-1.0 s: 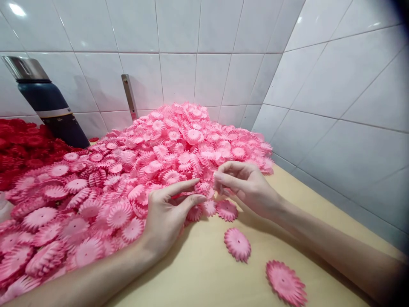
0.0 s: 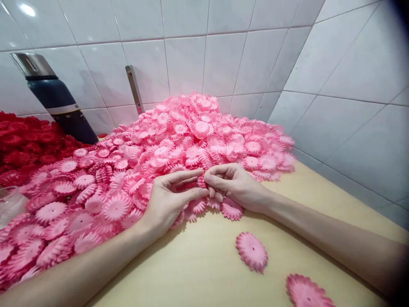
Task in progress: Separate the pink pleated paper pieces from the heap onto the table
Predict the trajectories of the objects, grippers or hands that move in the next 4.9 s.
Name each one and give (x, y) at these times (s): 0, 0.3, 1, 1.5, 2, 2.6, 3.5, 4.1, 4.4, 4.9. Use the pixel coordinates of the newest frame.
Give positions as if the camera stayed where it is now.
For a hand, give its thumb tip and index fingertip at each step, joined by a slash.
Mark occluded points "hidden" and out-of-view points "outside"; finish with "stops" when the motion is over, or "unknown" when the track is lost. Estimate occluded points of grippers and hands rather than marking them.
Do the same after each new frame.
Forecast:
pink pleated paper flower: (204, 182) (202, 179) (201, 177) (198, 180) (192, 177) (199, 181) (199, 181) (200, 185) (194, 185) (195, 182)
left hand: (212, 193)/(204, 172) (208, 190)/(201, 171) (195, 175)/(185, 168) (201, 178)/(199, 183) (183, 169)/(184, 175) (197, 181)/(198, 190) (191, 178)/(189, 174) (197, 185)/(200, 185) (190, 183)/(189, 183) (189, 181)/(189, 178)
right hand: (205, 182)/(206, 187) (204, 179)/(207, 188) (202, 180)/(212, 189) (200, 183)/(203, 191) (201, 180)/(207, 191) (201, 189)/(204, 194) (204, 184)/(213, 192) (197, 189)/(206, 193) (194, 190)/(208, 195) (197, 187)/(214, 194)

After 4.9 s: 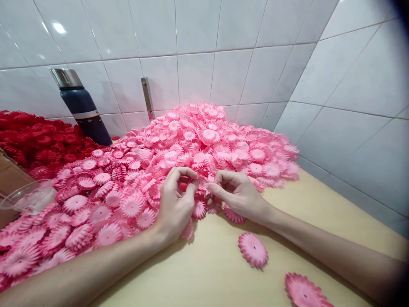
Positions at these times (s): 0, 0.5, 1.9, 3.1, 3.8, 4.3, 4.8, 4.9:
pink pleated paper flower: (202, 183) (211, 184) (206, 182) (200, 177) (220, 240) stops
pink pleated paper flower: (199, 209) (199, 209) (199, 209) (205, 205) (213, 177) (212, 181) (207, 178) (207, 174)
left hand: (197, 182)/(197, 180) (207, 186)/(213, 181) (196, 176)/(194, 177) (203, 178)/(205, 169) (213, 193)/(208, 177) (214, 187)/(211, 173) (207, 176)/(204, 171) (210, 181)/(204, 175)
right hand: (204, 188)/(219, 195) (207, 190)/(210, 197) (209, 184)/(222, 195) (200, 218)/(201, 203) (216, 173)/(209, 176) (214, 176)/(207, 174) (209, 186)/(207, 187) (212, 182)/(211, 183)

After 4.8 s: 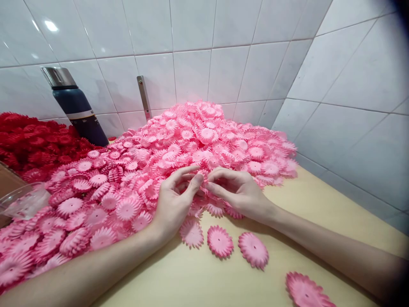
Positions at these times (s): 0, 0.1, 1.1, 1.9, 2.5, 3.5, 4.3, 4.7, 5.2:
pink pleated paper flower: (204, 178) (205, 173) (205, 181) (205, 182) (205, 182) (207, 185) (207, 188) (207, 187) (206, 180)
left hand: (205, 176)/(202, 170) (208, 180)/(202, 175) (205, 181)/(206, 181) (207, 182)/(208, 181) (207, 182)/(209, 181) (208, 183)/(211, 186) (206, 187)/(211, 193) (205, 186)/(210, 192) (198, 180)/(200, 187)
right hand: (207, 186)/(205, 187) (210, 181)/(209, 183) (207, 186)/(207, 188) (205, 187)/(206, 187) (206, 188)/(207, 186) (209, 186)/(207, 192) (209, 186)/(211, 195) (210, 186)/(212, 194) (217, 180)/(220, 189)

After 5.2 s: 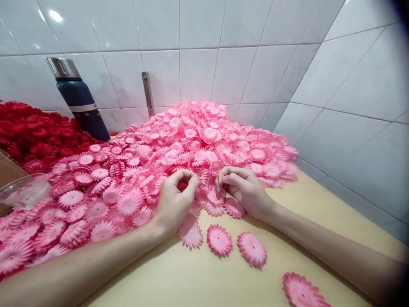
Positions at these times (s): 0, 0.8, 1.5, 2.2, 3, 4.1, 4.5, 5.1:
left hand: (200, 178)/(202, 185) (201, 177)/(202, 183) (204, 176)/(208, 179) (208, 180)/(212, 183) (209, 180)/(211, 181) (209, 180)/(206, 182) (199, 179)/(200, 181) (209, 179)/(205, 175)
right hand: (218, 179)/(221, 188) (213, 182)/(217, 187) (210, 184)/(209, 183) (209, 185)/(208, 186) (211, 184)/(210, 188) (207, 190)/(204, 184) (211, 180)/(212, 173) (211, 186)/(207, 181)

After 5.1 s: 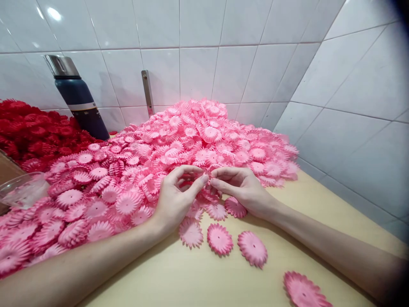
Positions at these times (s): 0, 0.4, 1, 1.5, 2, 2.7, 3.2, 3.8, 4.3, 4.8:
left hand: (210, 177)/(205, 173) (210, 179)/(210, 180) (208, 180)/(209, 182) (208, 180)/(211, 183) (212, 180)/(218, 184) (195, 172)/(195, 179) (183, 168)/(182, 174) (210, 179)/(208, 181) (209, 181)/(209, 179) (209, 180)/(207, 178)
right hand: (211, 184)/(207, 180) (214, 184)/(205, 179) (211, 185)/(203, 184) (211, 181)/(203, 185) (211, 179)/(204, 186) (215, 175)/(216, 184) (222, 170)/(226, 180) (212, 179)/(209, 187) (211, 182)/(209, 189) (211, 182)/(208, 188)

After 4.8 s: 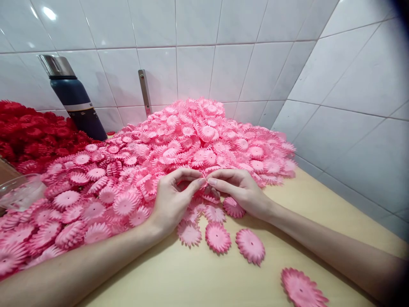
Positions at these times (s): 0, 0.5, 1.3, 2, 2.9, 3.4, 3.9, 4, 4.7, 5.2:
left hand: (207, 179)/(205, 177) (206, 180)/(203, 178) (207, 180)/(203, 178) (206, 179)/(203, 177) (207, 181)/(205, 180) (208, 181)/(204, 179) (213, 182)/(207, 185) (215, 185)/(206, 183) (199, 174)/(197, 179) (194, 167)/(193, 174)

